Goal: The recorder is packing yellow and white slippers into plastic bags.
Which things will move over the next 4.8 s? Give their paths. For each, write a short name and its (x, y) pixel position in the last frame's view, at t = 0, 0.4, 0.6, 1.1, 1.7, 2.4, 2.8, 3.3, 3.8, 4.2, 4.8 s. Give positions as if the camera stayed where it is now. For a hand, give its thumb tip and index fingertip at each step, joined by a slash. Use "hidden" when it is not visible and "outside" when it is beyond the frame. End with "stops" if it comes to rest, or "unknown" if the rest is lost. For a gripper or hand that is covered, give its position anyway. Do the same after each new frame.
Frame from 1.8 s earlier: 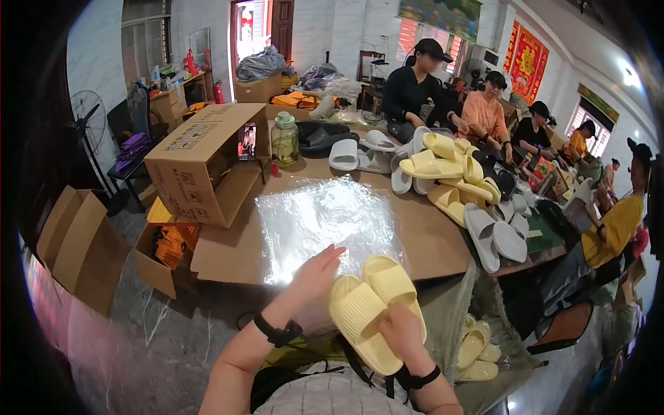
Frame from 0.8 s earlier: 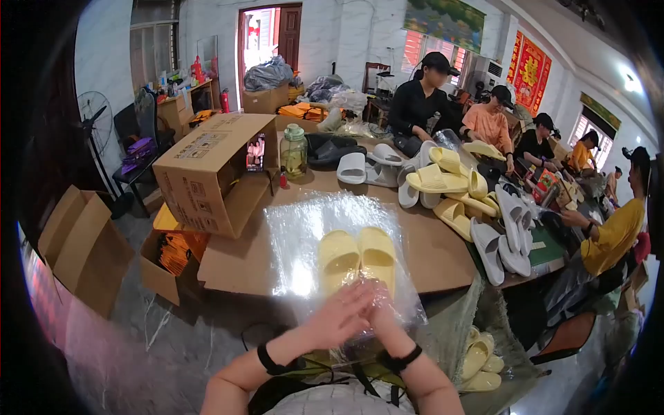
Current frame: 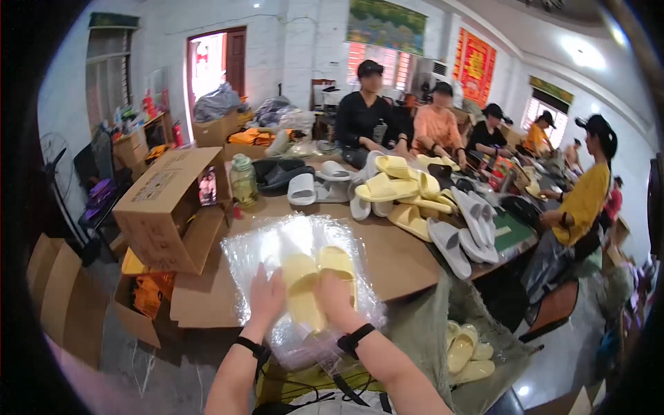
pair of yellow slippers: (317, 285) (317, 285) (318, 284) (318, 284) (320, 286) (319, 287) (390, 298) (495, 338) (463, 343) (462, 341) hidden
clear plastic bag: (313, 290) (313, 288) (313, 286) (315, 286) (315, 287) (313, 290) (390, 300) (495, 340) (464, 344) (463, 342) hidden
left hand: (279, 285)/(275, 271) (278, 284)/(265, 264) (280, 285)/(265, 265) (278, 285)/(262, 264) (280, 285)/(265, 266) (276, 285)/(261, 265) (286, 290)/(272, 270) (284, 285)/(269, 266) (284, 286)/(269, 266) (289, 285)/(277, 267) (282, 289)/(267, 269)
right hand: (309, 283)/(324, 281) (311, 284)/(322, 281) (312, 284)/(322, 281) (311, 284)/(321, 280) (312, 287)/(322, 283) (315, 286)/(323, 283) (399, 304)/(403, 300) (494, 331)/(501, 331) (438, 325)/(433, 327) (465, 306)/(468, 302) (457, 255)/(481, 239)

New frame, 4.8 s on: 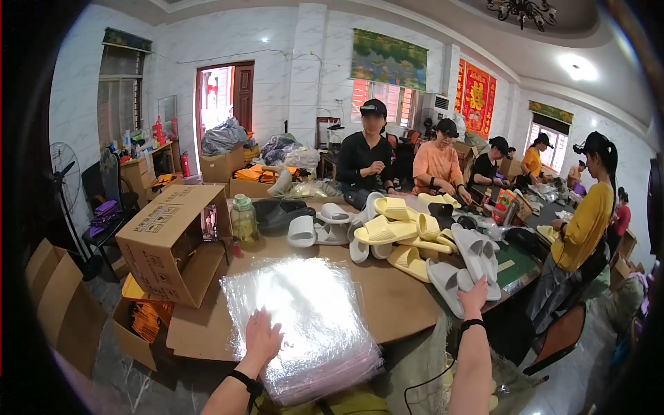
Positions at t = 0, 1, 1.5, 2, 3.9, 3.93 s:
pair of white slippers: (476, 254) (485, 269) (465, 248) (336, 283) (363, 320) (372, 317)
right hand: (458, 293)/(483, 275) (480, 283)/(488, 282) (475, 275)/(484, 275) (377, 316)/(389, 308) (366, 314)/(373, 317) (377, 309)/(385, 313)

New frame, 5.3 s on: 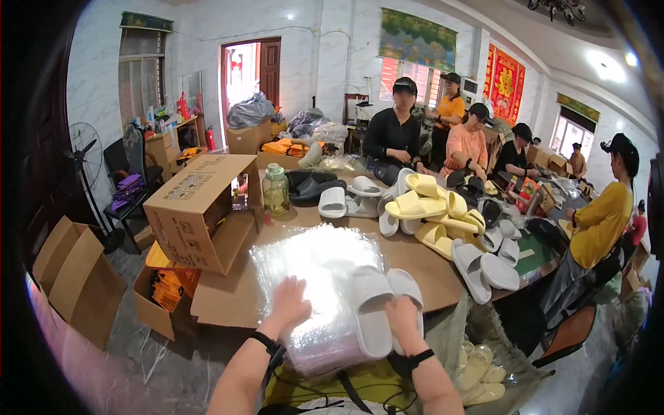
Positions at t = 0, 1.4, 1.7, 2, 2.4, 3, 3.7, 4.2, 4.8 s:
pair of white slippers: (387, 308) (496, 341) (466, 337) (366, 355) (378, 353) (347, 300) (347, 304) (342, 297) (341, 297)
clear plastic bag: (324, 293) (324, 293) (320, 294) (327, 291) (328, 290) (337, 297) stops
left hand: (308, 301)/(303, 280) (339, 327)/(336, 305) (336, 317)/(336, 307) (332, 299)/(335, 295) (351, 320)/(357, 309) (370, 355)/(377, 338) (309, 298)/(302, 280) stops
right hand: (387, 303)/(393, 307) (462, 356)/(461, 345) (473, 357)/(474, 343) (379, 368)/(382, 356) (374, 352)/(382, 349) (347, 306)/(355, 303) (385, 351)/(380, 348) (333, 300)/(348, 298) (338, 292)/(346, 292)

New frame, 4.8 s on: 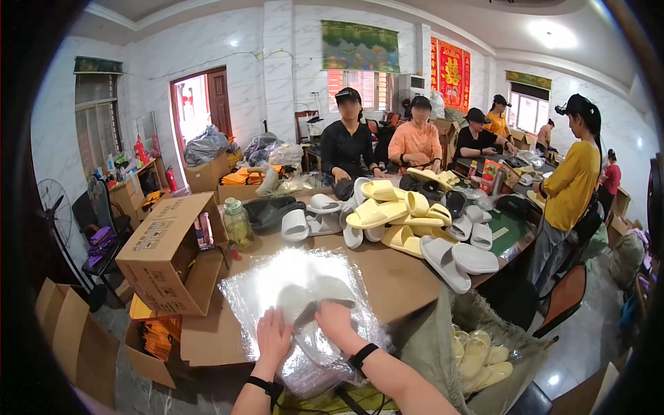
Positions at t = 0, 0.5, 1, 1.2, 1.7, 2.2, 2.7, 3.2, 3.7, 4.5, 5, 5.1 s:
pair of white slippers: (320, 316) (339, 322) (480, 297) (515, 317) (472, 339) (469, 337) hidden hidden hidden (471, 349) stops
clear plastic bag: (314, 320) (337, 322) (481, 297) (515, 317) (472, 339) (469, 339) hidden hidden hidden (471, 352) stops
pair of white slippers: (458, 261) (458, 261) (458, 261) (458, 261) (458, 261) (458, 261) (463, 261) (424, 259) (321, 291) (319, 311) stops
right hand: (316, 312)/(324, 310) (339, 320)/(345, 321) (486, 306)/(489, 305) (516, 313)/(519, 314) (465, 345)/(472, 347) (470, 343)/(476, 344) (462, 273)/(470, 254) (460, 238)/(465, 225) (385, 222)/(376, 230) (320, 328)/(329, 315) (311, 317)/(326, 305) (313, 314)/(324, 305)

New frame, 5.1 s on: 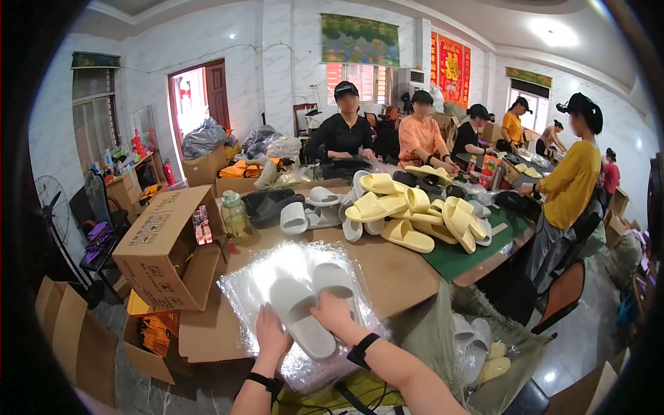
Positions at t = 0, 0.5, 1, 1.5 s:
pair of white slippers: (315, 307) (361, 301) (398, 308) (414, 329)
right hand: (313, 308)/(323, 300) (358, 297)/(366, 296) (403, 310)/(409, 312) (416, 328)/(414, 320)

